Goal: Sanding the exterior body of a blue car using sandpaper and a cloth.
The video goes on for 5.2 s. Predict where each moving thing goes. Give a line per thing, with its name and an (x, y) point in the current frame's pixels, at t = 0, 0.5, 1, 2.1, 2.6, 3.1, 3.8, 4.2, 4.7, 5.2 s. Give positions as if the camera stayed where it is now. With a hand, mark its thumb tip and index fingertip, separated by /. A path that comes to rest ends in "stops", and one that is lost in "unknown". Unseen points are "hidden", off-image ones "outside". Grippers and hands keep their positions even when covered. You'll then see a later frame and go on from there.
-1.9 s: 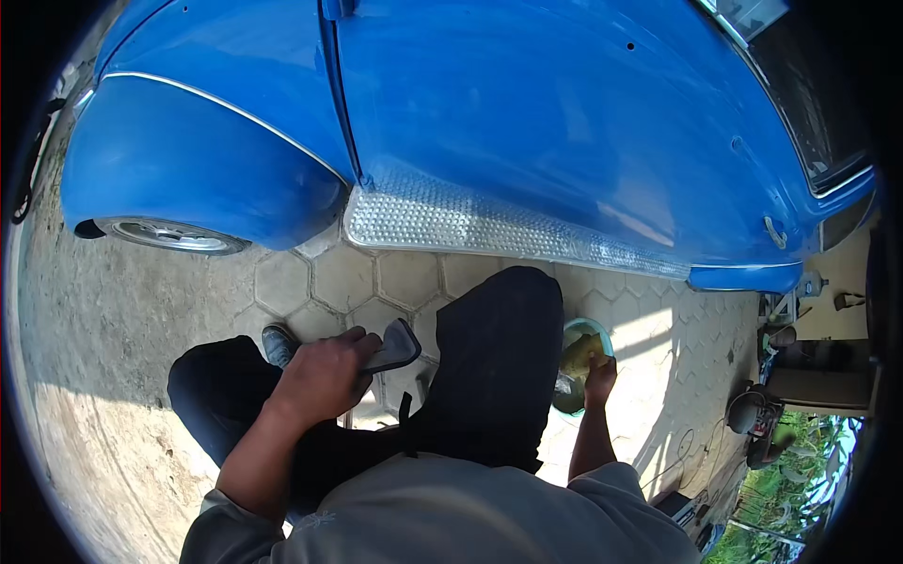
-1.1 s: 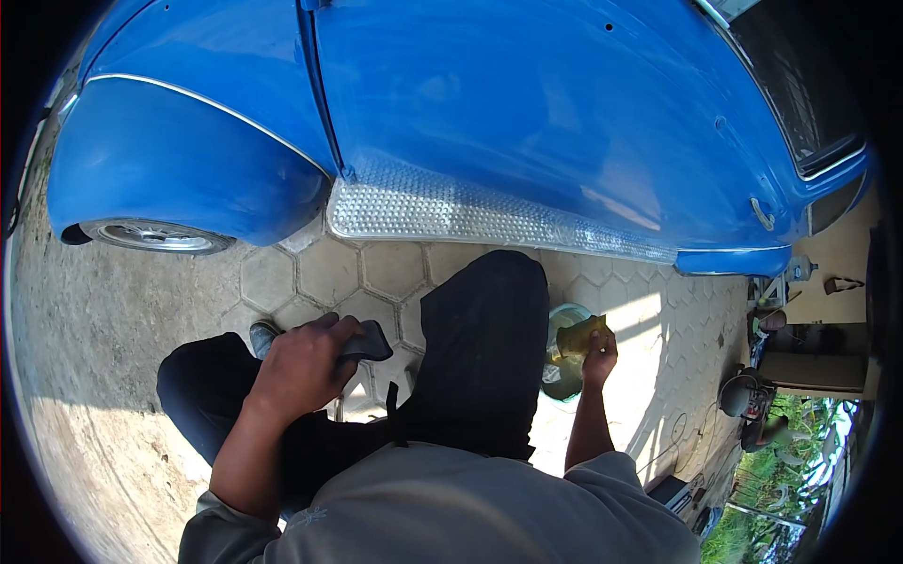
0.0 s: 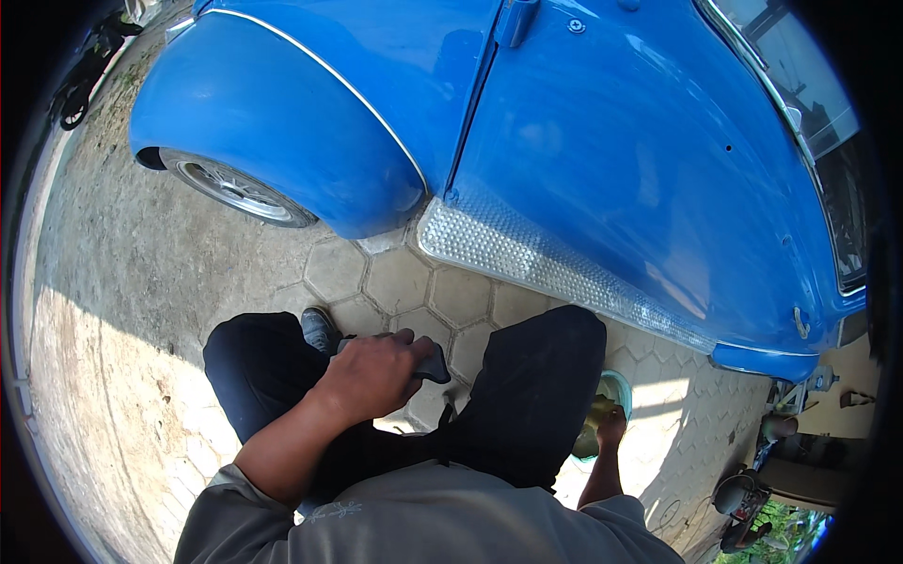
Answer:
blue and grey cloth: (426, 364) (425, 363) (406, 370) (321, 469) stops
yellow-backed sandpaper sheet: (600, 412) (594, 405) (591, 412) (646, 340) (479, 236) (443, 228) (436, 217) (411, 243) (584, 340) (584, 340)
left hand: (414, 381)/(422, 353) (412, 383)/(419, 352) (400, 358)/(408, 339) (389, 309)/(393, 272) (452, 235)/(470, 206) (421, 214)/(441, 191) (411, 205)/(409, 193) (395, 217)/(410, 202) (453, 298)/(466, 281) (415, 332)/(423, 296)
right hand: (607, 411)/(610, 405) (588, 413)/(608, 396) (601, 416)/(605, 405) (662, 360)/(663, 356) (518, 237)/(498, 217) (491, 237)/(481, 220) (462, 242)/(462, 211) (434, 322)/(435, 262) (637, 320)/(628, 317) (540, 343)/(557, 330)

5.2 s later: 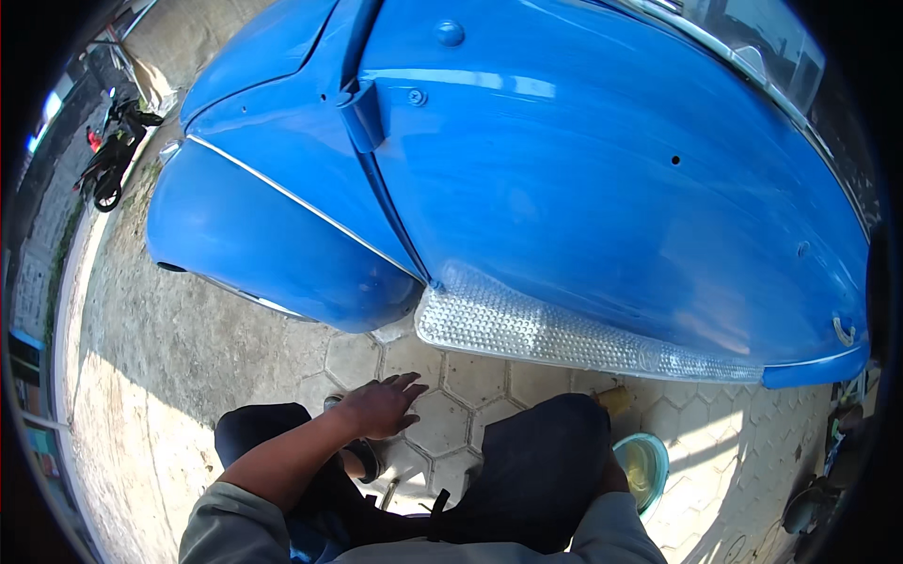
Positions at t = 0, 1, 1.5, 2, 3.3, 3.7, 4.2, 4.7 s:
right hand: (574, 407)/(592, 391) (627, 462)/(640, 463) (613, 445)/(623, 448) (605, 466)/(611, 470) (626, 473)/(622, 475) (601, 469)/(605, 469) (600, 468)/(606, 474) (639, 487)/(640, 484)

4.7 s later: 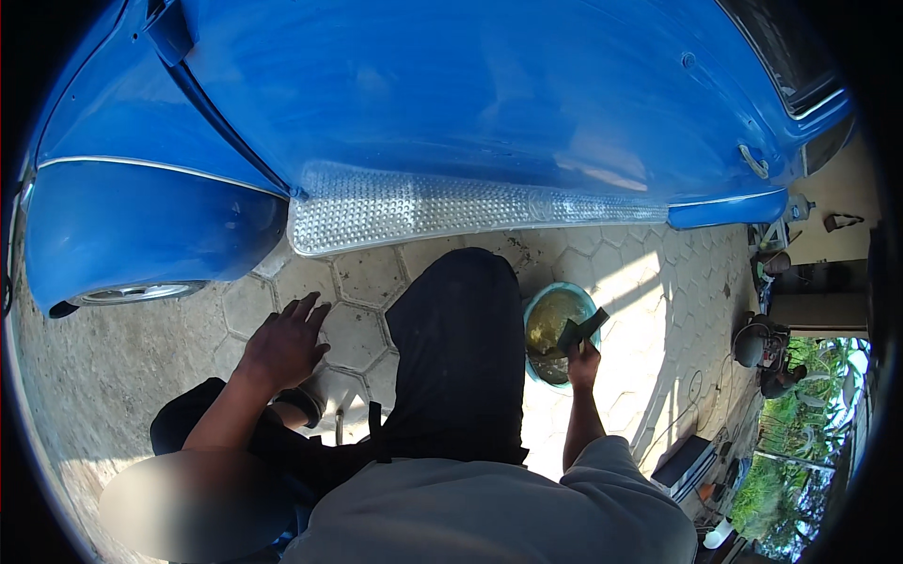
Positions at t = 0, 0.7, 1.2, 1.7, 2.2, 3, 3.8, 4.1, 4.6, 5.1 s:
bunch of wet grey sandpaper sheets: (580, 330) (587, 328) (614, 227) (154, 264) (160, 295) (185, 295) (152, 295) (164, 282) (183, 278) (172, 283)
left hand: (325, 350)/(323, 306) (314, 354)/(311, 306) (319, 314)/(312, 264) (269, 254)/(284, 230) (221, 250)/(243, 232) (235, 260)/(245, 242) (184, 247)/(194, 237) (184, 247)/(194, 229) (199, 250)/(212, 227) (204, 254)/(200, 221)
right hand: (575, 339)/(575, 337) (583, 337)/(589, 329) (600, 255)/(606, 248) (306, 199)/(328, 209) (290, 279)/(302, 281) (276, 227)/(275, 211) (275, 255)/(282, 235) (280, 219)/(292, 207) (278, 207)/(276, 192) (259, 225)/(264, 217)

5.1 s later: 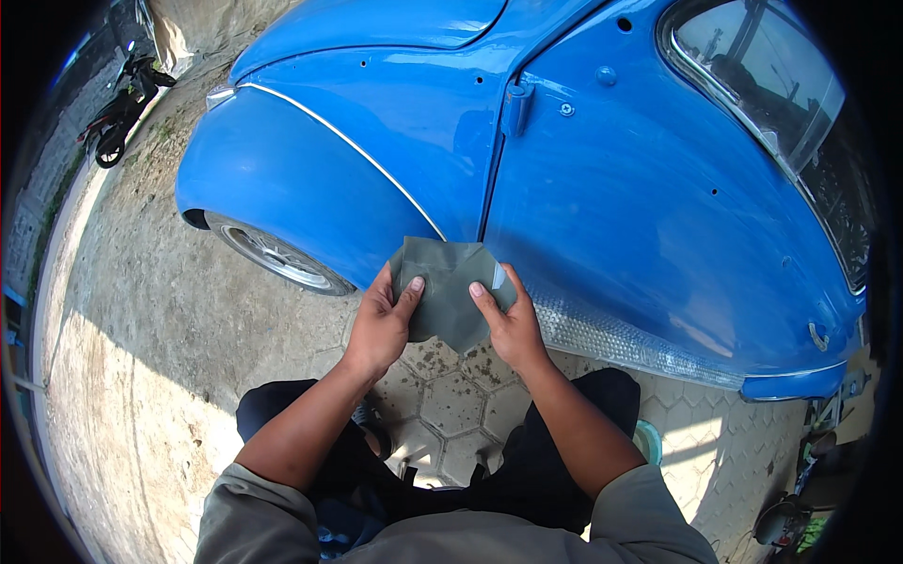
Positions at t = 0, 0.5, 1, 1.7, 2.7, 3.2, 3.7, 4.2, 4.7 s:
bunch of wet grey sandpaper sheets: (450, 290) (462, 301) (461, 303) (449, 309) (477, 279) (455, 309) (448, 307) (458, 306) (438, 308)
left hand: (421, 278)/(421, 249) (411, 281)/(417, 257) (433, 294)/(449, 273) (432, 295)/(440, 276) (375, 256)/(399, 249) (420, 278)/(451, 279) (427, 285)/(437, 283) (416, 283)/(407, 274) (442, 319)/(417, 281)
right hand: (475, 282)/(475, 277) (500, 272)/(502, 270) (473, 275)/(486, 290) (467, 276)/(473, 280) (551, 252)/(542, 245) (475, 277)/(474, 271) (474, 279)/(459, 284) (482, 285)/(468, 285) (435, 314)/(432, 320)

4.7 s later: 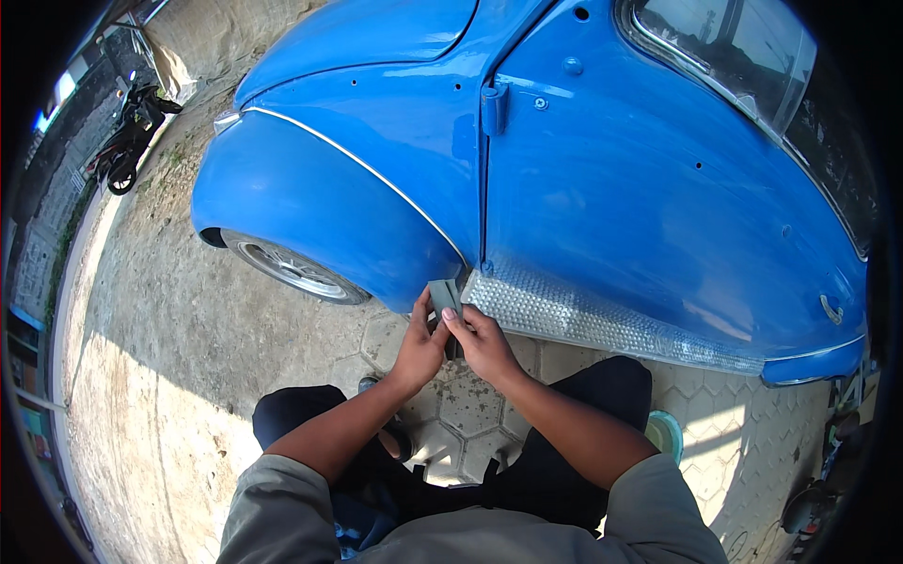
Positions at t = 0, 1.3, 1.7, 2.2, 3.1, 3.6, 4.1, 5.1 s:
blue and grey cloth: (360, 525) (313, 501) (258, 292) (390, 302) (300, 199) (307, 196) (410, 343) (406, 343)
bunch of wet grey sandpaper sheets: (447, 307) (472, 281) (489, 297) (481, 310) (418, 247) (465, 296) (454, 279) (437, 288)
left hand: (452, 318)/(426, 283) (316, 485)/(312, 449) (221, 228)/(223, 191) (435, 302)/(458, 281) (326, 190)/(296, 172) (320, 196)/(315, 173) (409, 300)/(405, 284) (415, 285)/(424, 289)
right hand: (443, 313)/(442, 319) (472, 271)/(466, 281) (486, 291)/(482, 316) (484, 308)/(478, 328) (406, 253)/(432, 239) (471, 296)/(453, 310) (458, 283)/(451, 286) (448, 279)/(444, 294)

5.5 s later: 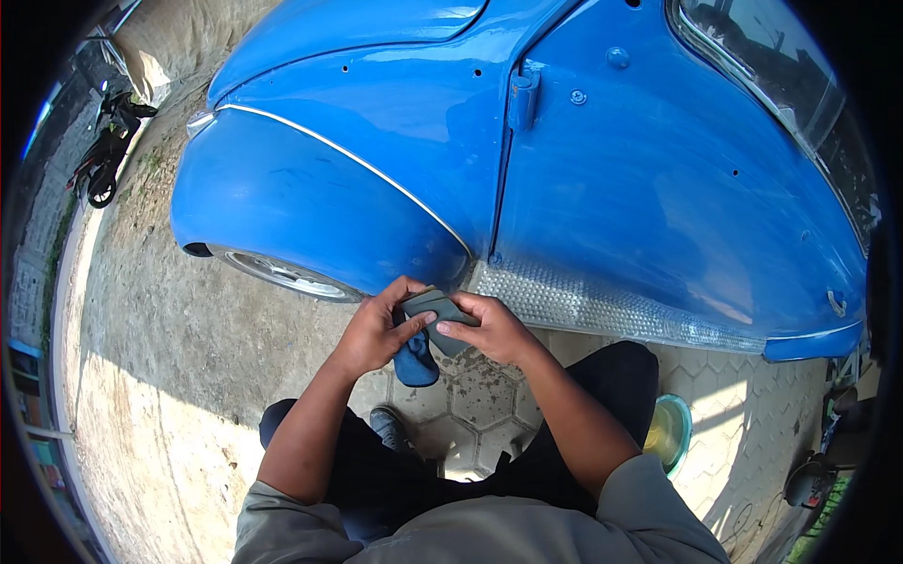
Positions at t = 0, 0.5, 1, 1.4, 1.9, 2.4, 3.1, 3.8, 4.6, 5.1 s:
blue and grey cloth: (413, 360) (400, 364) (276, 194) (279, 193) (281, 190) (281, 190) (278, 185) (355, 246) (294, 191) (293, 191)
bunch of wet grey sandpaper sheets: (439, 319) (439, 309) (439, 256) (457, 259) (458, 272) (462, 276) (457, 276) (448, 274) (404, 243) (430, 261)
left hand: (428, 316)/(425, 297) (415, 311)/(414, 296) (309, 181)/(288, 150) (314, 187)/(294, 155) (315, 188)/(293, 157) (314, 189)/(295, 157) (307, 187)/(288, 153) (403, 247)/(422, 219) (307, 196)/(311, 158) (308, 197)/(310, 159)
right hand: (437, 325)/(430, 302) (441, 310)/(442, 301) (422, 257)/(449, 250) (450, 260)/(465, 255) (456, 267)/(466, 267) (459, 270)/(460, 269) (450, 274)/(453, 271) (442, 272)/(457, 269) (390, 247)/(420, 234) (416, 264)/(441, 253)

